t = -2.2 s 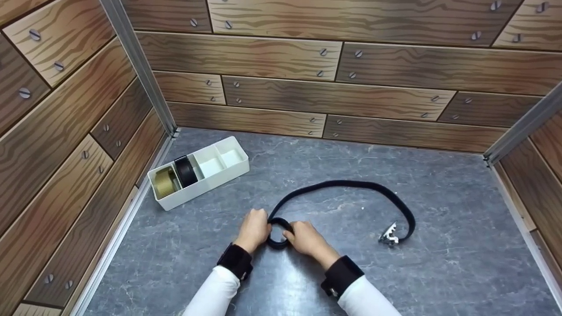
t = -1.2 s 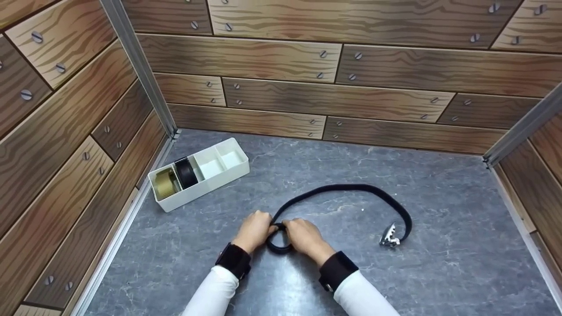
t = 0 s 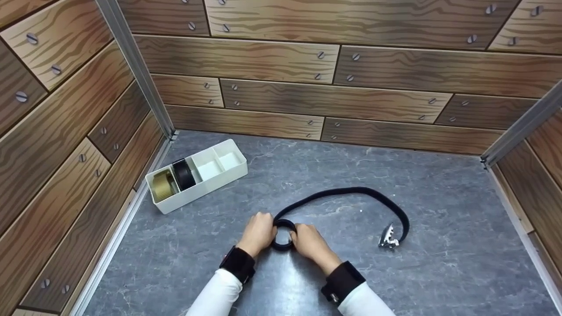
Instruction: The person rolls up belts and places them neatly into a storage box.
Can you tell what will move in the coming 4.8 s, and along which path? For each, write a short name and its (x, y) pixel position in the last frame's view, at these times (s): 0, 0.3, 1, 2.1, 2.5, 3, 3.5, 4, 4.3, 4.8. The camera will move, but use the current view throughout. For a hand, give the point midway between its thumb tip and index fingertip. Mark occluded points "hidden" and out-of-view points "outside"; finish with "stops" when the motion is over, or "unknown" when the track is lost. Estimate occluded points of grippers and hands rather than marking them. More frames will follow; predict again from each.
black belt with silver buckle: (328, 192) (328, 193) (326, 194) (325, 194) (324, 196) (322, 198) (320, 198) (324, 203) (324, 194) (325, 190)
right hand: (300, 236) (299, 235) (299, 236) (301, 234) (298, 231) (300, 235) (351, 217) (392, 225) (403, 228) (357, 225)

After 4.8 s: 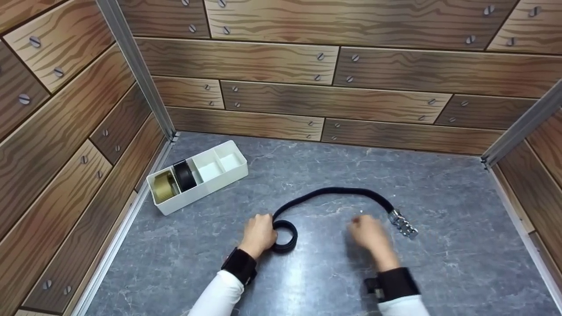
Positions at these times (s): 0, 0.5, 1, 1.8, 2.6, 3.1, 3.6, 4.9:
black belt with silver buckle: (325, 190) (325, 189) (325, 188) (322, 192) (321, 194) (319, 196) (318, 197) (316, 200)
left hand: (279, 230) (282, 231) (283, 231) (284, 229) (285, 229) (286, 230) (286, 231) (292, 229)
right hand: (357, 225) (302, 231) (301, 233) (299, 230) (302, 234) (302, 232) (304, 240) (311, 238)

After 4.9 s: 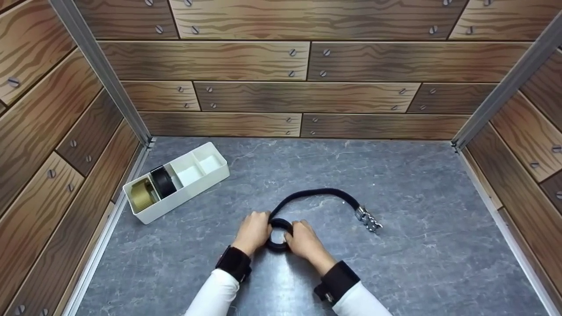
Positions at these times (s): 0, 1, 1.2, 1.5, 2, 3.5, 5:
black belt with silver buckle: (299, 195) (288, 201) (285, 204) (283, 206) (280, 212) (282, 219) (282, 220)

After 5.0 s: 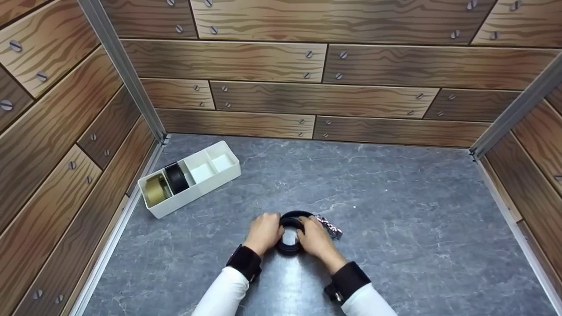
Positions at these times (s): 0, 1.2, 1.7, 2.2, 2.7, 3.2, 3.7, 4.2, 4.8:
black belt with silver buckle: (292, 222) (293, 224) (295, 225) (297, 226) (298, 225) (300, 223) (299, 214) (292, 209) (250, 190)
left hand: (288, 227) (290, 230) (290, 231) (294, 231) (300, 222) (303, 220) (303, 215) (294, 210) (255, 191)
right hand: (306, 227) (310, 229) (313, 234) (315, 234) (314, 230) (313, 222) (311, 215) (305, 211) (309, 222)

